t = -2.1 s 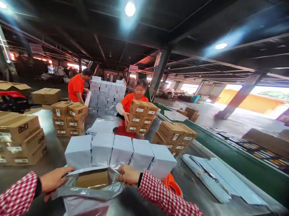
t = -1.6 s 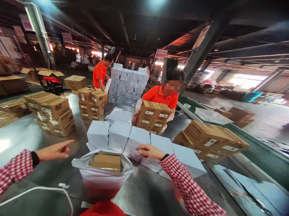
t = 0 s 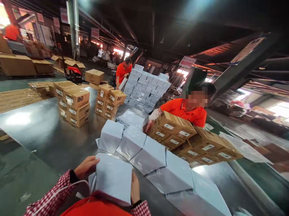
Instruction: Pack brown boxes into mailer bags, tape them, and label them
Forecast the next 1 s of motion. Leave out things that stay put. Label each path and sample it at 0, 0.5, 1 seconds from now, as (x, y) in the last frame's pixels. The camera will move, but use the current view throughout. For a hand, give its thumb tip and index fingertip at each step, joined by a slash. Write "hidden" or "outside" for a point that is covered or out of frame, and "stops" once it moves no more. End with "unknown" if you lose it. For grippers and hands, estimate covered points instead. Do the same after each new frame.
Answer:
left hand: (102, 158)/(102, 163) (102, 162)/(102, 162) (99, 160)/(94, 156)
right hand: (129, 167)/(125, 172) (115, 145)/(113, 146) unknown

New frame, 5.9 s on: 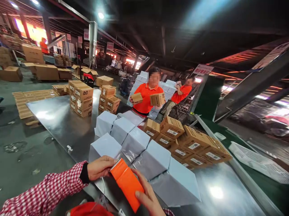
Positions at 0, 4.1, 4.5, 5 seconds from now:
grey mailer bag with brown box inside: (105, 150) (98, 157) (98, 153) (99, 152)
orange tape dispenser: (127, 183) hidden (118, 167) (99, 184)
left hand: (119, 161)/(120, 169) (112, 166)/(112, 155) (85, 176)/(96, 166) (94, 177)/(103, 166)

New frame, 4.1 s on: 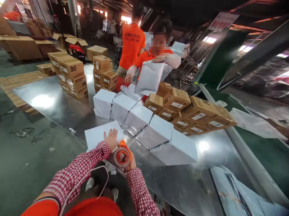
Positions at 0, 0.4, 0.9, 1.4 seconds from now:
grey mailer bag with brown box inside: (102, 137) (102, 133) (102, 132) (104, 131)
orange tape dispenser: hidden (122, 143) (106, 158) (84, 179)
left hand: (116, 142)/(115, 133) (92, 153)/(102, 144) (101, 152)/(108, 143) (103, 157)/(111, 144)

